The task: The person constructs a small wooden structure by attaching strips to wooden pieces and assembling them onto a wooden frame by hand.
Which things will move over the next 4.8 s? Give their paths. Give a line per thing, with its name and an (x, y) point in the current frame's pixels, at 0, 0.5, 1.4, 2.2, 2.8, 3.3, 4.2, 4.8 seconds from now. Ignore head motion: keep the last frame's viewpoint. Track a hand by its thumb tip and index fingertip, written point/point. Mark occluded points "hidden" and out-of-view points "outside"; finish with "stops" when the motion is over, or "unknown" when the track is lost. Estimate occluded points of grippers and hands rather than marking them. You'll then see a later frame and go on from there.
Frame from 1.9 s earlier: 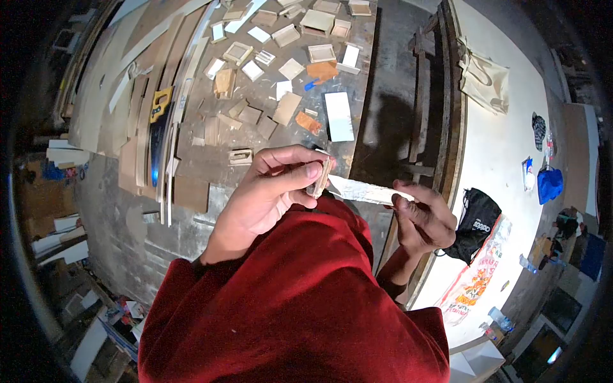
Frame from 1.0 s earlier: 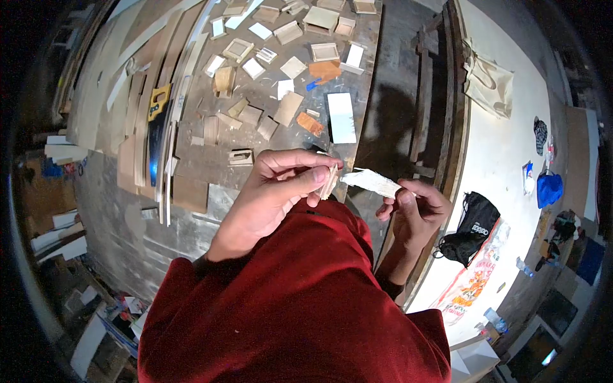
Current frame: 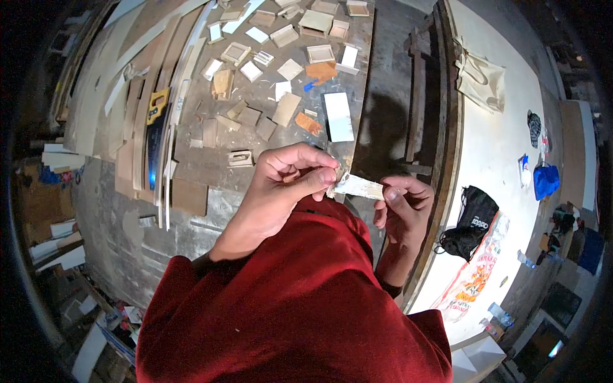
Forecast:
small plywood piece: (336, 181) (329, 181) (324, 194) (311, 201) (231, 198) (152, 180) (103, 181) (123, 198)
flat wooden glue spreader stick: (364, 188) (372, 196) (369, 202) (357, 209) (274, 199) (187, 175) (137, 177) (149, 189)
left hand: (330, 174)/(334, 164) (321, 174)/(326, 166) (311, 186)/(318, 176) (294, 196)/(306, 187) (220, 192)/(228, 182) (146, 178)/(149, 167) (102, 178)/(102, 172) (121, 197)/(120, 187)
right hand: (388, 190)/(385, 181) (397, 208)/(392, 198) (386, 234)/(395, 214) (373, 229)/(381, 212) (294, 218)/(304, 195) (192, 184)/(202, 166) (129, 157)/(142, 160) (141, 167)/(160, 180)

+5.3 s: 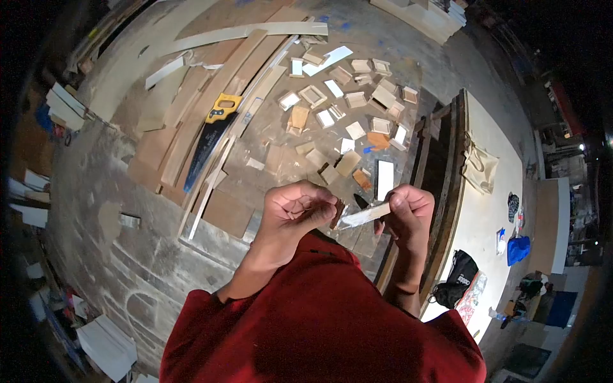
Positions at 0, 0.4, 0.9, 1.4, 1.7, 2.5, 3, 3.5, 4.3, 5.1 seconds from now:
small plywood piece: (337, 214) (356, 220) (371, 214) (367, 211) (344, 207) (321, 191) (320, 181) (320, 187) (325, 199) (340, 208)
flat wooden glue spreader stick: (366, 215) (379, 219) (414, 208) (385, 213) (364, 215) (355, 190) (352, 184) (349, 194) (351, 209) (362, 218)
left hand: (331, 212)/(332, 201) (351, 213)/(350, 207) (366, 210)/(366, 202) (360, 205)/(361, 199) (338, 202)/(337, 197) (311, 188)/(312, 179) (313, 181)/(313, 171) (312, 187)/(311, 176) (315, 199)/(315, 190) (331, 205)/(321, 184)
right hand: (395, 194)/(388, 207) (408, 201)/(401, 212) (442, 196)/(429, 207) (414, 198)/(404, 209) (392, 196)/(384, 208) (381, 173)/(375, 188) (381, 166)/(375, 179) (376, 172)/(370, 187) (377, 188)/(371, 201) (389, 201)/(387, 208)

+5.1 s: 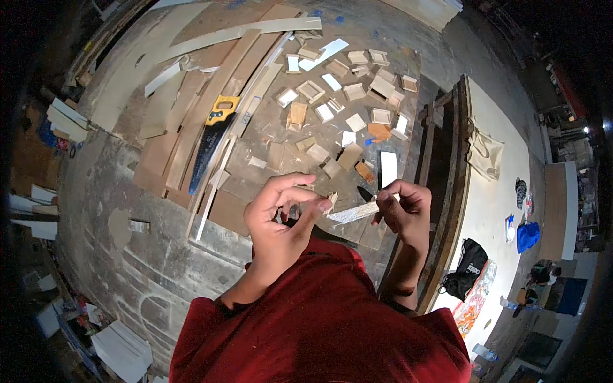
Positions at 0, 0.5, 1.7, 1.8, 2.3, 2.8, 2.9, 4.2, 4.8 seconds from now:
small plywood piece: (330, 203) (326, 204) (331, 191) (330, 189) (327, 189) (320, 190) (318, 189) stops
flat wooden glue spreader stick: (356, 212) (361, 206) (369, 185) (370, 182) (366, 190) (352, 190) (349, 196) (345, 187) (344, 193)
left hand: (322, 200)/(309, 180) (316, 202)/(312, 183) (324, 187)/(317, 171) (323, 187)/(317, 169) (319, 189)/(317, 168) (313, 186)/(308, 167) (311, 186)/(306, 166) (305, 185)/(296, 164) (308, 187)/(297, 168)
right hand: (383, 193)/(382, 201) (395, 188)/(388, 202) (400, 176)/(395, 182) (403, 177)/(397, 182) (400, 177)/(389, 187) (380, 169)/(373, 183) (374, 173)/(368, 187) (369, 168)/(365, 181) (373, 168)/(368, 181)

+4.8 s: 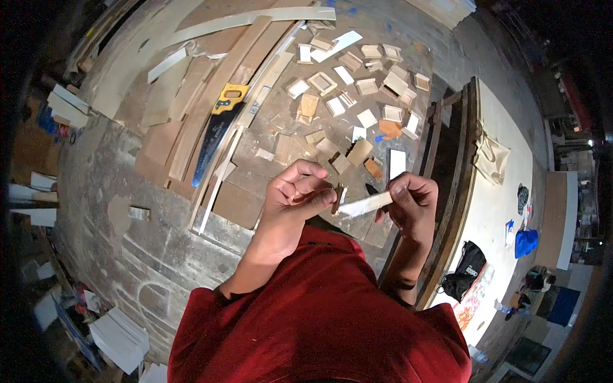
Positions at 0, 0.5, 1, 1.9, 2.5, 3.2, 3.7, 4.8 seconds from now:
small plywood piece: (338, 198) (341, 202) (347, 209) (346, 212) (342, 209) (339, 207) (336, 213) (383, 234)
flat wooden glue spreader stick: (367, 204) (369, 212) (386, 211) (384, 215) (378, 207) (371, 211) (368, 204) (411, 220)
left hand: (332, 197)/(322, 176) (334, 201)/(326, 181) (341, 204)/(333, 187) (337, 208)/(324, 189) (335, 205)/(325, 186) (332, 204)/(321, 184) (330, 210)/(318, 188) (376, 232)/(369, 210)
right hand: (398, 180)/(392, 192) (394, 190)/(389, 202) (413, 193)/(403, 208) (411, 199)/(399, 214) (407, 192)/(399, 206) (397, 189)/(390, 203) (394, 188)/(388, 201) (431, 228)/(430, 214)

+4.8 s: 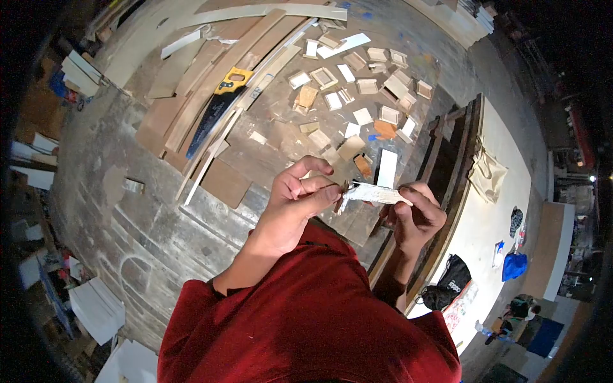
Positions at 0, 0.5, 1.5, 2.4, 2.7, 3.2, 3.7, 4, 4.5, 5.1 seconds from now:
small plywood piece: (341, 198) (388, 237) (415, 255) (406, 224) (412, 228) (420, 229) (425, 229) (427, 232) (435, 237) (434, 240)
flat wooden glue spreader stick: (376, 194) (414, 224) (423, 243) (416, 217) (425, 219) (427, 223) (425, 232) (430, 231) (435, 233) (441, 230)
left hand: (334, 194)/(330, 172) (384, 233)/(373, 207) (410, 254)/(404, 234) (402, 220)/(395, 197) (406, 225)/(400, 204) (416, 228)/(410, 206) (421, 228)/(415, 209) (425, 230)/(419, 212) (432, 235)/(426, 216) (431, 239)/(426, 219)
right hand: (397, 204)/(399, 191) (435, 234)/(434, 219) (445, 254)/(441, 242) (447, 213)/(439, 216) (451, 217)/(443, 218) (455, 223)/(447, 222) (454, 230)/(447, 228) (459, 231)/(452, 229) (460, 232)/(452, 232) (464, 231)/(454, 230)

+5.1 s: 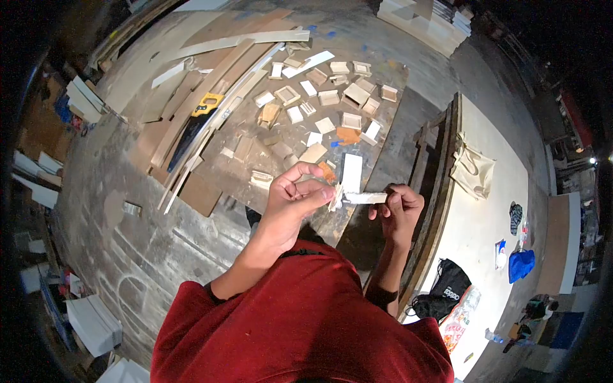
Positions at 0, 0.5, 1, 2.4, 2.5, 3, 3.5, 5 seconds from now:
small plywood piece: (336, 196) (325, 195) (256, 182) (244, 185) (240, 183) (256, 193) (273, 183) (265, 182)
flat wooden glue spreader stick: (367, 198) (348, 208) (353, 196) (338, 201) stops
left hand: (328, 193)/(322, 174) (319, 190)/(309, 172) (250, 181)/(239, 170) (240, 189)/(242, 155) (236, 187)/(240, 153) (230, 184)/(237, 153) (242, 184)/(243, 160) (247, 184)/(251, 164)
right hand: (392, 194)/(382, 196) (375, 198)/(367, 199) (369, 202)/(369, 196) (252, 199)/(248, 187) (247, 198)/(244, 187) (253, 197)/(255, 192) (273, 186)/(275, 186) (271, 183)/(276, 184)

